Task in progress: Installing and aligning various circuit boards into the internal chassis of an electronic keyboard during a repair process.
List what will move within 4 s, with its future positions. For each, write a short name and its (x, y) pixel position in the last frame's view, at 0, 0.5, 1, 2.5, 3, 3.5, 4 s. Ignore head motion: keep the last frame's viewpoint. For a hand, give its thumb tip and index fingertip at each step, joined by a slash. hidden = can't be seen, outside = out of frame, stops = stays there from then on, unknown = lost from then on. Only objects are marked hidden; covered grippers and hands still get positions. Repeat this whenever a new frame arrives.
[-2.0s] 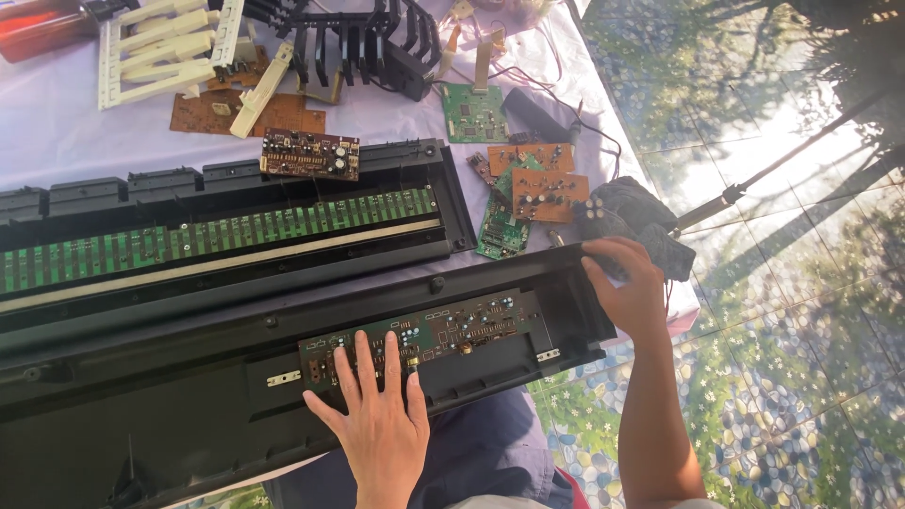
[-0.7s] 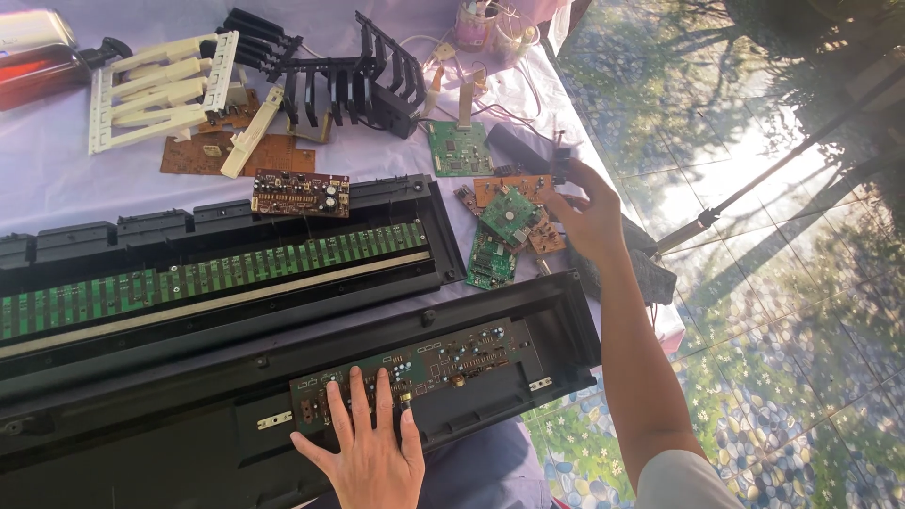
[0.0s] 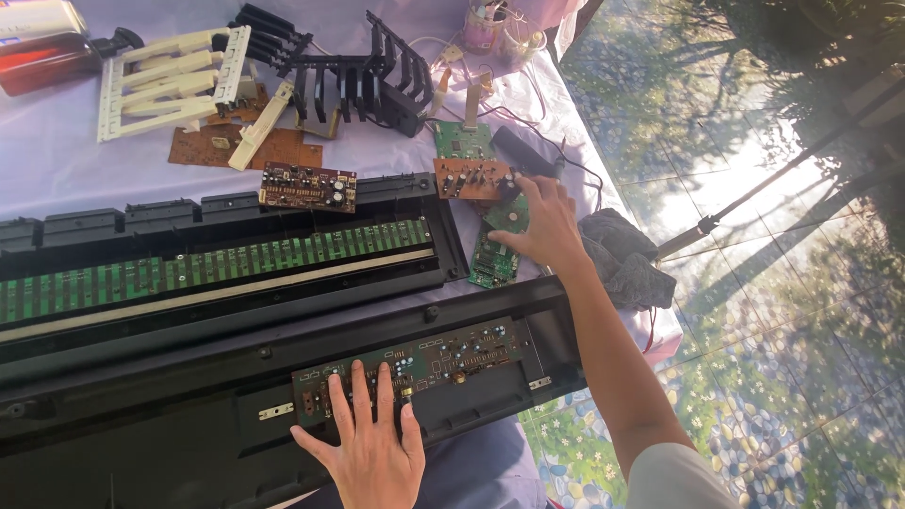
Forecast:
green circuit board with round white sticker: (511, 213) (515, 214) (543, 234) (542, 334) (540, 334) (544, 329) (553, 296)
right hand: (490, 237)/(516, 179) (518, 244)/(523, 231) (564, 252)/(567, 249) (554, 365)/(548, 318) (564, 353)/(561, 338) (572, 338)/(567, 334) (591, 303)/(579, 298)

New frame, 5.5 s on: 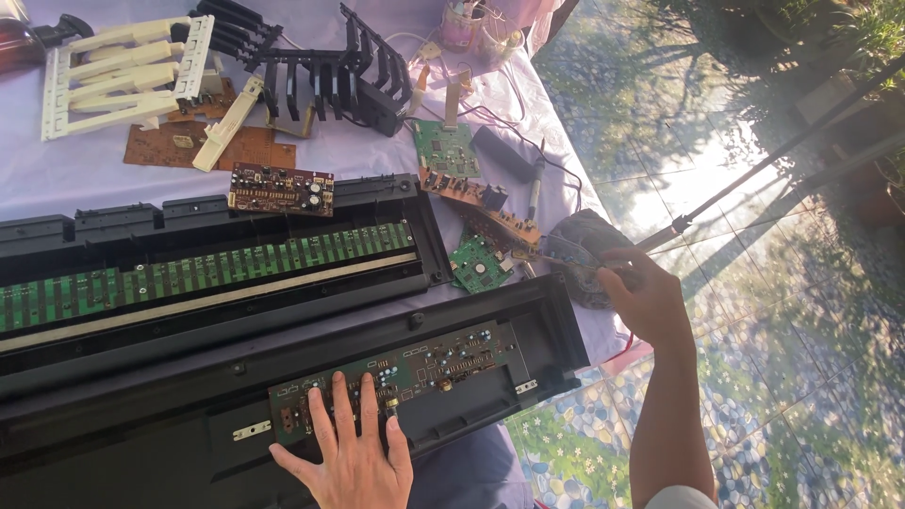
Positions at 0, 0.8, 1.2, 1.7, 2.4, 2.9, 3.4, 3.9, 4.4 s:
long orange circuit board: (568, 263) (550, 357) (565, 356) (537, 242) (466, 159) (471, 144) stops
narrow orange circuit board: (506, 223) (506, 223) (506, 223) (506, 223) (506, 223) (513, 229) (495, 211) (509, 198) (513, 201)
right hand: (605, 274)/(600, 261) (557, 412)/(573, 391) (595, 399)/(600, 370) (563, 275)/(572, 247) (478, 174)/(485, 143) (490, 226)/(499, 201) (475, 223)/(488, 220) (505, 237)/(487, 225) (498, 232)/(494, 207)

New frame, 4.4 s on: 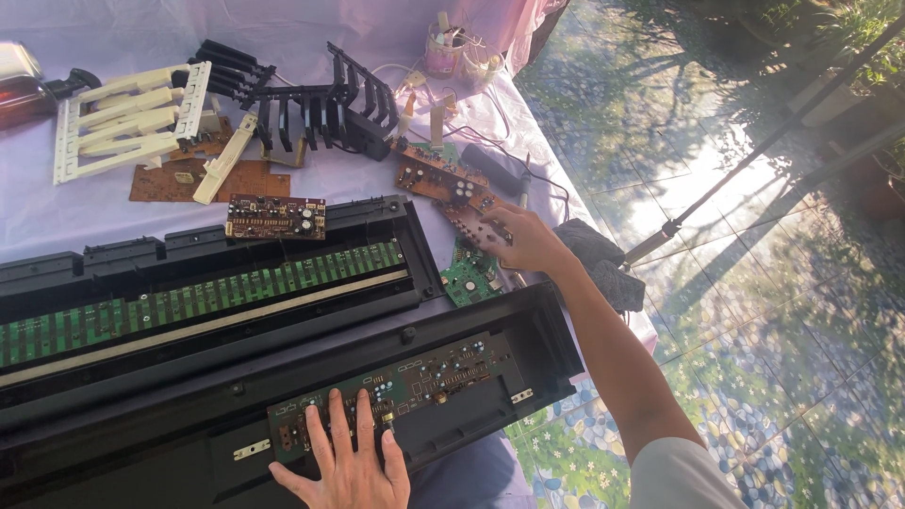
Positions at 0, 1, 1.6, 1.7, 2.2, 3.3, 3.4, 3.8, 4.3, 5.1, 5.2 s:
green circuit board with round white sticker: (470, 283) (466, 283) (541, 272) (534, 326) (498, 423) (417, 457) (411, 457) (399, 462) (390, 466) (380, 471) (380, 473)
rectangular green circuit board with connectors: hidden hidden (567, 241) (559, 285) (526, 365) (537, 338) (533, 336) (534, 344) (550, 348) (534, 356) (533, 357)
small pinkish-brown circuit board: (470, 228) (445, 233) stops
left hand: (388, 432)/(362, 394) (388, 430)/(365, 395) (394, 437)/(351, 405) (424, 441)/(380, 399) (464, 426)/(458, 399) (399, 451)/(404, 454) (392, 453)/(394, 455) (379, 457)/(380, 453) (374, 463)/(351, 456) (362, 465)/(347, 462) (361, 466)/(328, 472)
right hand: (485, 246)/(481, 223) (468, 269)/(465, 226) (561, 264)/(549, 236) (558, 317)/(549, 286) (542, 374)/(538, 365) (559, 349)/(579, 345) (558, 346)/(576, 338) (562, 354)/(576, 348) (572, 328)/(566, 311) (540, 324)/(535, 315) (538, 323)/(533, 314)

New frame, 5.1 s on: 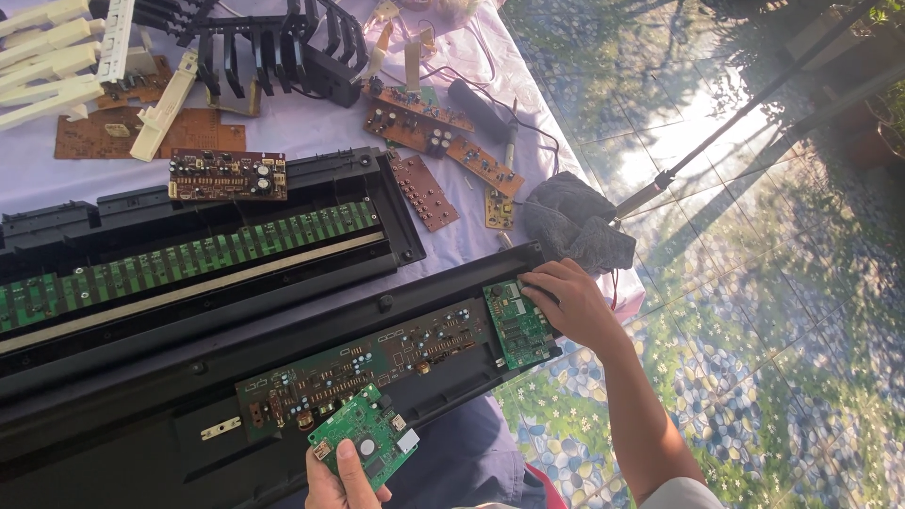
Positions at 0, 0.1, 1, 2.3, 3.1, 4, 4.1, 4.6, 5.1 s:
green circuit board with round white sticker: (363, 441) (363, 442) (351, 448) (363, 447) (366, 447) (343, 457) stops
rectangular green circuit board with connectors: (519, 322) (518, 324) (512, 321) (515, 316) (510, 311) stops
left hand: (342, 440)/(327, 435) (341, 440)/(309, 445) (328, 446)/(328, 447) (345, 444)/(336, 446) (348, 446)/(343, 445) (323, 455)/(312, 456) (323, 455)/(312, 456) (323, 453)/(310, 454) (317, 452)/(311, 447)
right hand: (526, 289)/(520, 279) (524, 288)/(518, 278) (539, 340)/(527, 290) (536, 358)/(531, 308) (532, 350)/(537, 308) (540, 347)/(535, 314) (542, 343)/(533, 313) (532, 347)/(521, 318) (507, 353)/(492, 323)

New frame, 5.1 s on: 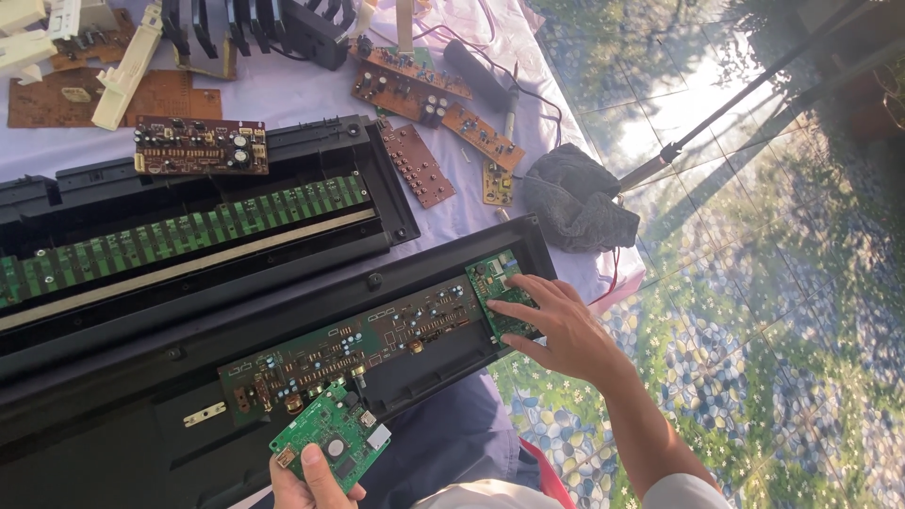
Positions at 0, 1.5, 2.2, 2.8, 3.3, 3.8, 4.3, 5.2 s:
green circuit board with round white sticker: (331, 443) (340, 442) (341, 444) (335, 443) (330, 439) (371, 421) (379, 424) (302, 247)
left hand: (308, 439)/(302, 432) (313, 449)/(326, 439) (317, 454)/(328, 442) (310, 448)/(321, 442) (307, 445)/(304, 438) (350, 428)/(359, 424) (363, 420)/(375, 421) outside/(181, 480)
right hand: (504, 337)/(489, 305) (455, 321)/(445, 311) (443, 343)/(436, 309) (438, 333)/(435, 309) (477, 319)/(477, 290) (444, 441)/(427, 349) (404, 461)/(382, 389) (331, 295)/(318, 229)

